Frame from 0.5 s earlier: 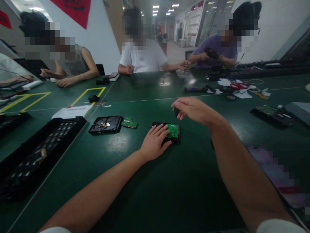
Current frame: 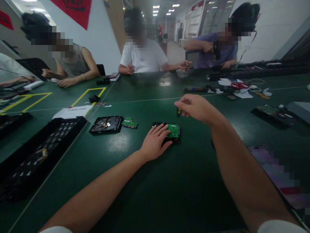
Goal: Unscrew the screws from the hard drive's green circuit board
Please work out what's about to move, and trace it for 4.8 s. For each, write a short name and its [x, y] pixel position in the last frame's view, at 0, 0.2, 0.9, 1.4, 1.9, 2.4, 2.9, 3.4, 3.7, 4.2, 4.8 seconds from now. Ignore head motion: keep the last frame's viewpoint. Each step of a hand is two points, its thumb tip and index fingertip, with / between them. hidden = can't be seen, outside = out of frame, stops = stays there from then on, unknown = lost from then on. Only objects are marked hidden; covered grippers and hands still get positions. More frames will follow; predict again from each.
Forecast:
right hand: [175, 103]/[179, 107] [177, 103]/[180, 103] [176, 103]/[178, 103] [177, 98]/[180, 101] [180, 101]/[176, 105] [177, 102]/[179, 107] [178, 100]/[180, 104] [180, 100]/[176, 104] [180, 99]/[175, 105] [176, 102]/[175, 107] [176, 101]/[179, 104]

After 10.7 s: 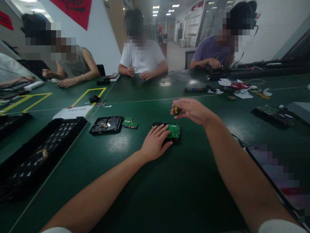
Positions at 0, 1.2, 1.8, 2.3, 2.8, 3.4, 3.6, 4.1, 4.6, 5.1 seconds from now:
right hand: [173, 102]/[174, 107] [174, 100]/[179, 103] [174, 100]/[172, 106] [176, 101]/[180, 103] [172, 102]/[175, 106] [174, 103]/[173, 107] [178, 101]/[174, 107] stops

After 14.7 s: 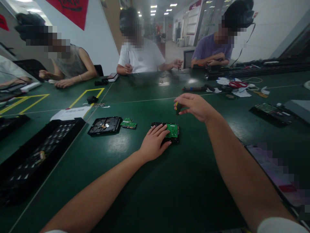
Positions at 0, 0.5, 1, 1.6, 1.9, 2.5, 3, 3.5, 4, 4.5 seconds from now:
right hand: [175, 99]/[177, 102] [175, 101]/[179, 103] [176, 98]/[173, 105] [171, 102]/[176, 107] [171, 102]/[178, 103] [171, 103]/[179, 104] [170, 105]/[179, 105] [171, 105]/[177, 106] [171, 107]/[175, 107] [174, 106]/[180, 105]

